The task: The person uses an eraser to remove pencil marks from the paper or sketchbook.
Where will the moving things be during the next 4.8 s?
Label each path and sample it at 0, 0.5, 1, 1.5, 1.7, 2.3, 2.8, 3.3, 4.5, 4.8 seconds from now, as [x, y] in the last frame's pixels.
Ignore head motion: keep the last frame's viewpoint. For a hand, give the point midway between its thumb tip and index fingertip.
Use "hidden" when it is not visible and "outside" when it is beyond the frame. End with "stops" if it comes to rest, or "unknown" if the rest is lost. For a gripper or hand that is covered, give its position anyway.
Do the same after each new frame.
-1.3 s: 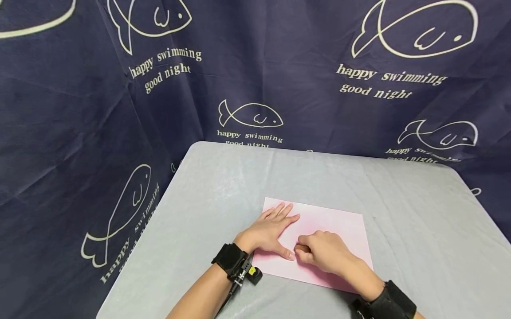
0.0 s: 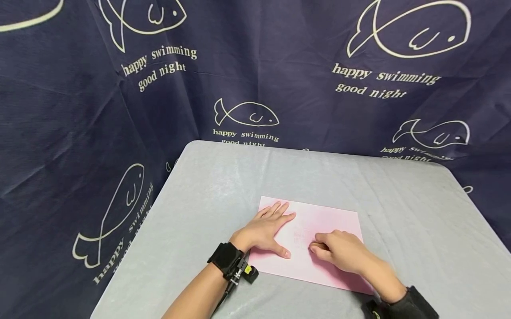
small brown eraser: [318, 245] [304, 245] [326, 252] [326, 250] [307, 242] [299, 243] [316, 247] [335, 254] [305, 245] [311, 246]
right hand: [317, 254] [304, 254] [325, 262] [328, 259] [308, 251] [300, 253] [318, 257] [337, 262] [306, 255] [312, 255]

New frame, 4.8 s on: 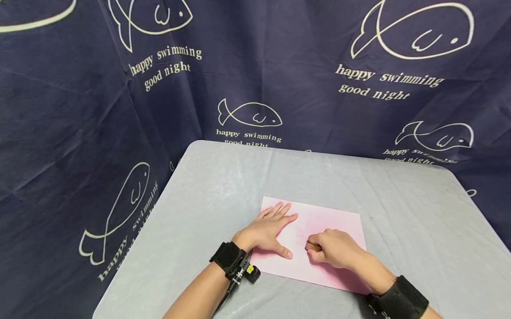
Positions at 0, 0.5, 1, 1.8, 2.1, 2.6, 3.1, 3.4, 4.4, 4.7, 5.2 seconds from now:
small brown eraser: [313, 246] [334, 253] [335, 250] [322, 249] [333, 252] [316, 244] [325, 247] [333, 250] [299, 239] [300, 241] [316, 245]
right hand: [315, 255] [336, 262] [334, 258] [324, 258] [337, 260] [317, 252] [329, 257] [338, 259] [298, 249] [302, 252] [319, 254]

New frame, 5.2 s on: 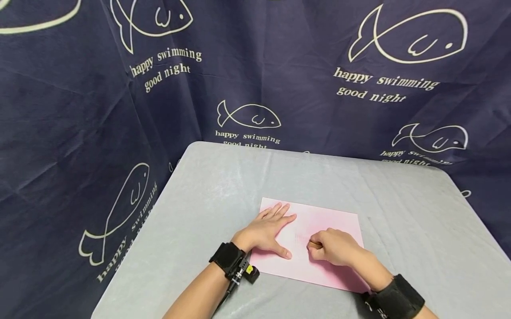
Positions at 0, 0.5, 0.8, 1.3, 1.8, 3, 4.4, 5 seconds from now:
small brown eraser: [315, 245] [331, 248] [338, 249] [316, 240] [298, 239] [335, 246] [333, 247] [300, 236]
right hand: [317, 254] [333, 257] [339, 258] [316, 249] [298, 248] [338, 254] [336, 255] [300, 244]

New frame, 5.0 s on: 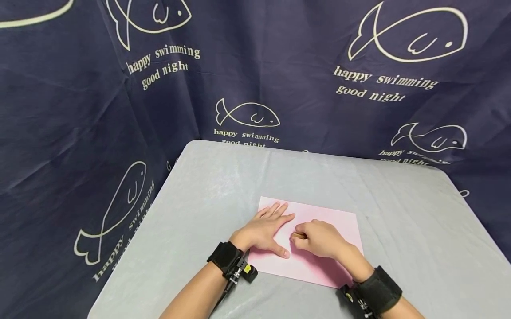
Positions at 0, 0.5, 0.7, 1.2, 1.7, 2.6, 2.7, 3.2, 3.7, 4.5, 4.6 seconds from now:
small brown eraser: [299, 236] [297, 238] [304, 238] [328, 242] [335, 245] [297, 233] [293, 236] [301, 236] [324, 241] [333, 243] [333, 243]
right hand: [299, 244] [298, 246] [305, 247] [328, 253] [336, 254] [298, 243] [295, 245] [302, 247] [327, 250] [335, 252] [335, 252]

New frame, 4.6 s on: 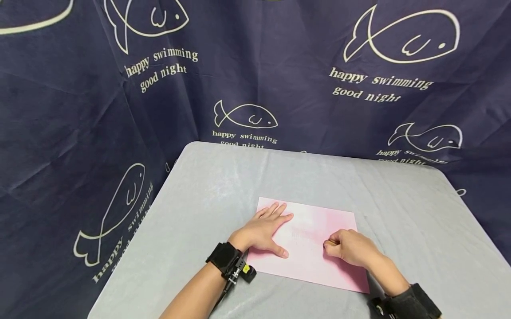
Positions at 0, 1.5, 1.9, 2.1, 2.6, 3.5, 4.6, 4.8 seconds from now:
small brown eraser: [331, 243] [290, 234] [293, 234] [296, 234] [313, 237] [336, 243] [305, 233] [296, 233]
right hand: [333, 252] [288, 243] [292, 243] [295, 244] [312, 248] [336, 253] [307, 242] [297, 242]

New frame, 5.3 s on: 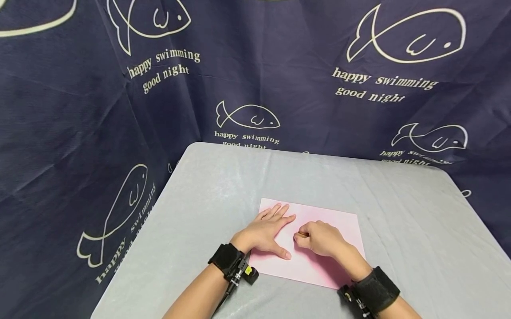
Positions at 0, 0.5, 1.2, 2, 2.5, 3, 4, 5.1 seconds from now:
small brown eraser: [301, 235] [307, 236] [327, 240] [333, 239] [307, 234] [308, 235] [333, 243] [323, 238]
right hand: [299, 245] [305, 246] [327, 250] [334, 248] [308, 243] [309, 245] [333, 252] [323, 246]

